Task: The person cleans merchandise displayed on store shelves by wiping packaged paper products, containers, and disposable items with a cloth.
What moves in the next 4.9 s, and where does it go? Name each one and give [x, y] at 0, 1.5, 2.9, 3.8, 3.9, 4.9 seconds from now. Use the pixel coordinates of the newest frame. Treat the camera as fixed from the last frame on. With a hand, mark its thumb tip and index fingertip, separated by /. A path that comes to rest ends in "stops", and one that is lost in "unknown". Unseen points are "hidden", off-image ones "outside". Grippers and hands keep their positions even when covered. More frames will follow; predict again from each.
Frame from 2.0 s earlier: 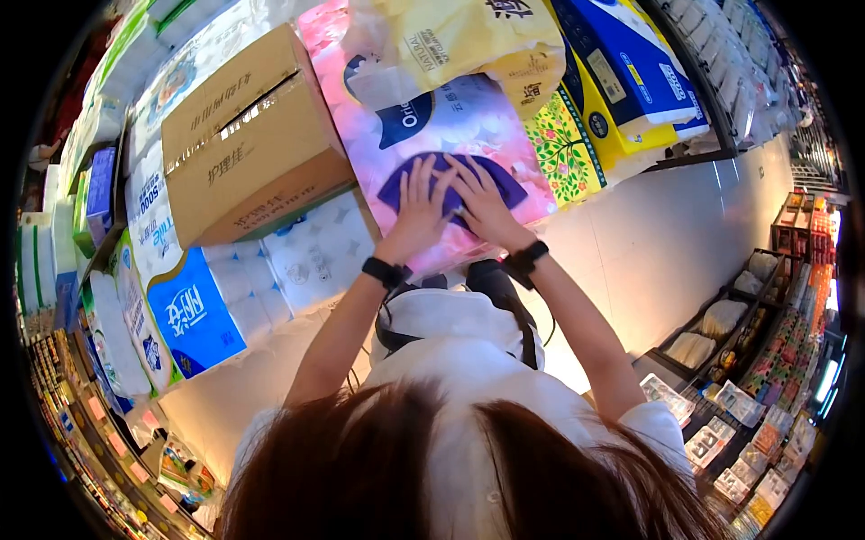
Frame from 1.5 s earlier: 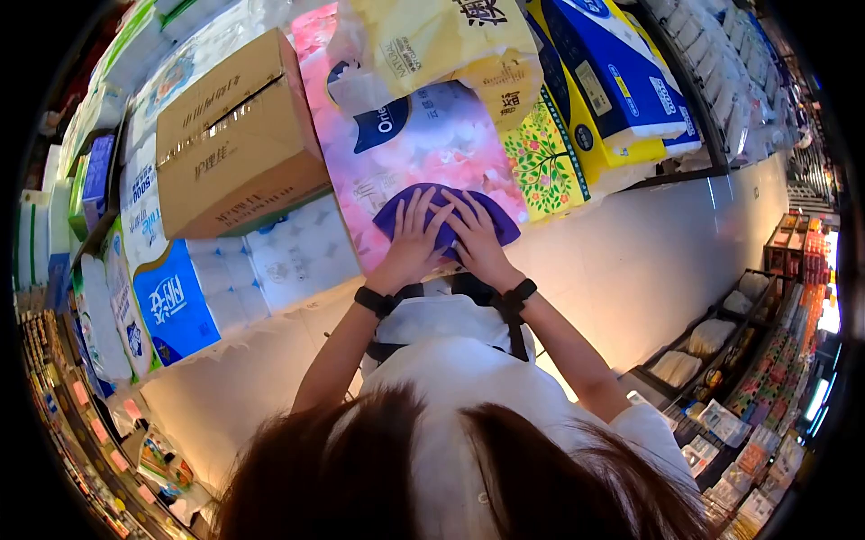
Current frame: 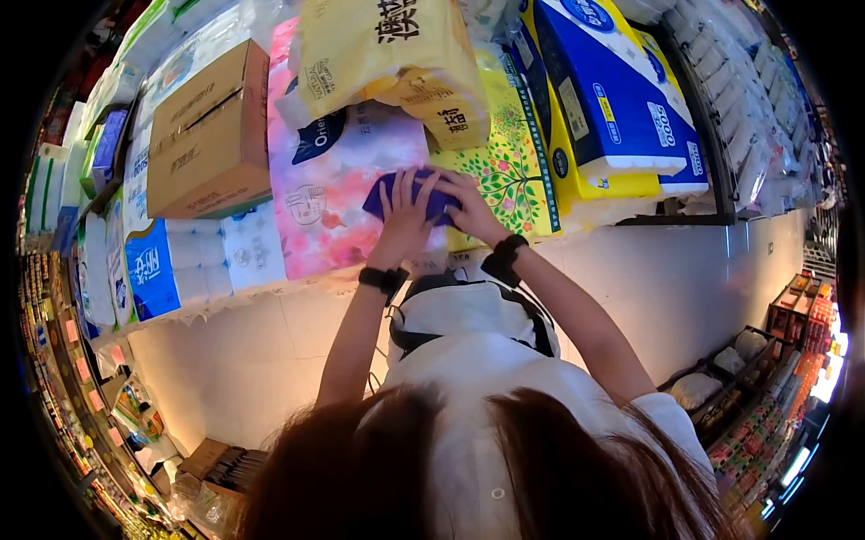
purple cleaning cloth: [414, 196] [641, 146] [645, 126] [669, 136] [671, 136] [629, 56]
left hand: [438, 215]/[435, 174] [628, 175]/[638, 136] [629, 124]/[620, 100] [677, 158]/[677, 128] [678, 157]/[677, 126] [632, 68]/[625, 42]
right hand: [451, 209]/[426, 185] [640, 172]/[638, 142] [658, 125]/[656, 106] [678, 146]/[677, 125] [676, 144]/[675, 122] [629, 57]/[627, 38]

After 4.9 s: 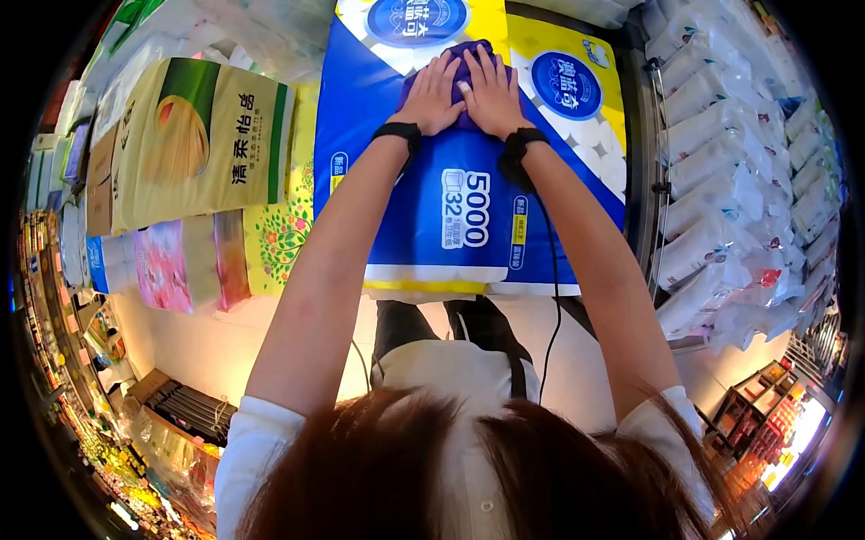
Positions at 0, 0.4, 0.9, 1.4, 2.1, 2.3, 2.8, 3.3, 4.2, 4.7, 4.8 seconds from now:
purple cleaning cloth: [459, 84] [455, 64] [446, 117] [396, 209] [370, 266] [372, 249] [374, 176] [379, 113] [385, 40] [386, 38] [383, 45]
left hand: [464, 104]/[457, 59] [466, 78]/[459, 39] [435, 130]/[430, 85] [384, 224]/[374, 180] [357, 285]/[340, 247] [355, 263]/[338, 222] [359, 196]/[341, 152] [363, 130]/[344, 91] [372, 50]/[355, 23] [373, 45]/[352, 19] [372, 57]/[351, 29]

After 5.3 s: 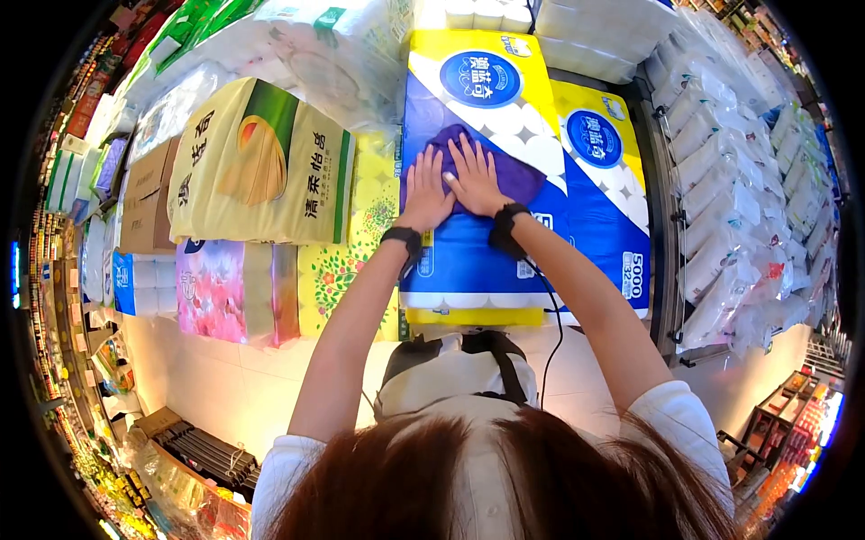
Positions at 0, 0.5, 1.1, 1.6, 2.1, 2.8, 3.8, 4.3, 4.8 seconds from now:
purple cleaning cloth: [470, 170] [473, 265] [477, 264] [491, 254] [491, 249] [478, 191] [500, 151] [491, 69] [483, 245]
left hand: [455, 190]/[437, 151] [444, 278]/[432, 236] [423, 245]/[412, 247] [417, 253]/[406, 250] [452, 203]/[444, 194] [355, 127]/[363, 116] unknown
right hand: [446, 177]/[451, 142] [501, 263]/[505, 231] [525, 247]/[529, 240] [568, 257]/[571, 246] [536, 207]/[536, 200] [612, 145]/[606, 138] unknown

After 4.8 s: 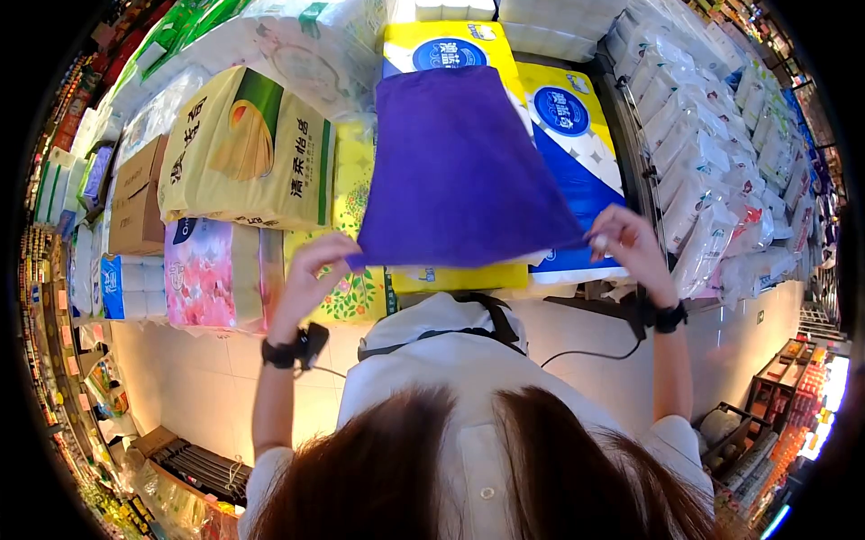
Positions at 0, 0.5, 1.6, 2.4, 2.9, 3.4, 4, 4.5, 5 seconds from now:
purple cleaning cloth: [459, 173] [454, 208] [447, 193] [452, 211] [453, 215] [448, 213] [444, 215] [442, 212] [463, 230]
left hand: [352, 267]/[359, 259] [360, 235]/[366, 235] [393, 265]/[384, 253] [395, 280]/[391, 277] [386, 282]/[379, 289] [400, 285]/[410, 286] [463, 269]/[473, 271] [396, 256]/[387, 251] [375, 236]/[366, 223]
right hand: [593, 240]/[593, 234] [558, 210]/[561, 206] [531, 217]/[529, 213] [538, 251]/[539, 253] [540, 257]/[546, 250] [521, 197]/[526, 181] [439, 159]/[440, 145] [510, 141]/[504, 126] [566, 197]/[564, 178]

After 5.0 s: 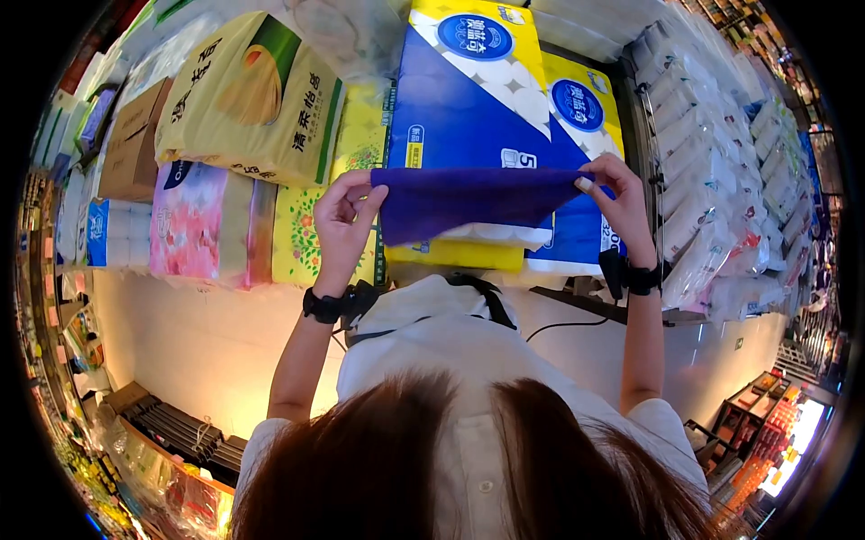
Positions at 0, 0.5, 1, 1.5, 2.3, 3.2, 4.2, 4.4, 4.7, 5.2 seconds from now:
purple cleaning cloth: [473, 200] [472, 125] [459, 186] [478, 157] [491, 92] [479, 148] [463, 217] [462, 213] [487, 236] [589, 268]
left hand: [383, 191]/[375, 177] [384, 142]/[376, 131] [438, 192]/[444, 158] [473, 165]/[476, 130] unknown
right hand: [581, 184]/[581, 164] [564, 153]/[565, 144] [476, 197]/[478, 165] [486, 163]/[490, 131] [496, 96]/[498, 70] [481, 155]/[487, 124] [493, 250]/[482, 219] [487, 247]/[482, 217] [514, 269]/[507, 243] [617, 287]/[613, 275]

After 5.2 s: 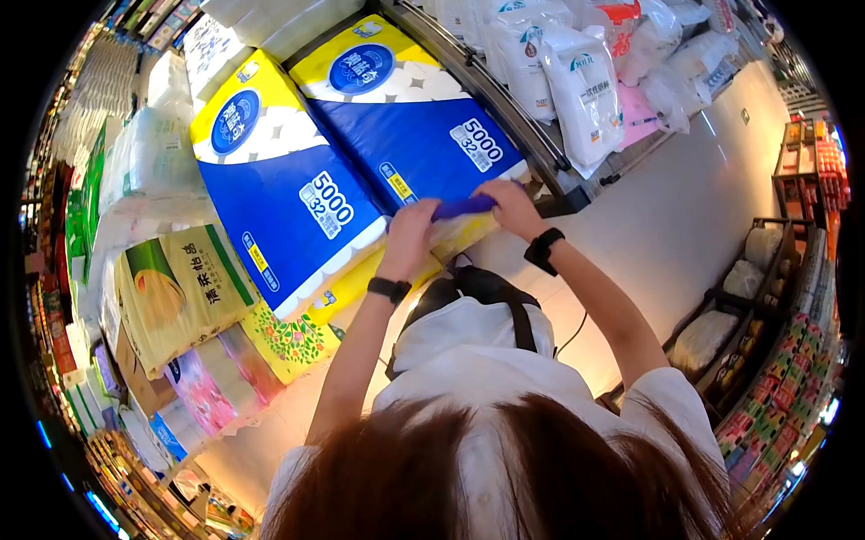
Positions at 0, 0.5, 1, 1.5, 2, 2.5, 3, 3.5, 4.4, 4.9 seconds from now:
purple cleaning cloth: [457, 208] [444, 217] [556, 206] [577, 209] [630, 250] [675, 179] [632, 165] [659, 145] [644, 160] [638, 158]
left hand: [426, 219]/[438, 200] [426, 252]/[436, 225] [511, 216]/[537, 193] [550, 247]/[566, 227] [712, 281]/[727, 275] unknown
right hand: [496, 203]/[479, 196] [469, 236]/[448, 220] [594, 223]/[575, 197] [594, 227]/[578, 204] [642, 241]/[629, 236] [694, 183]/[685, 162] [655, 186]/[639, 162] [684, 154]/[672, 136] [658, 175]/[650, 149] [648, 165]/[641, 148]

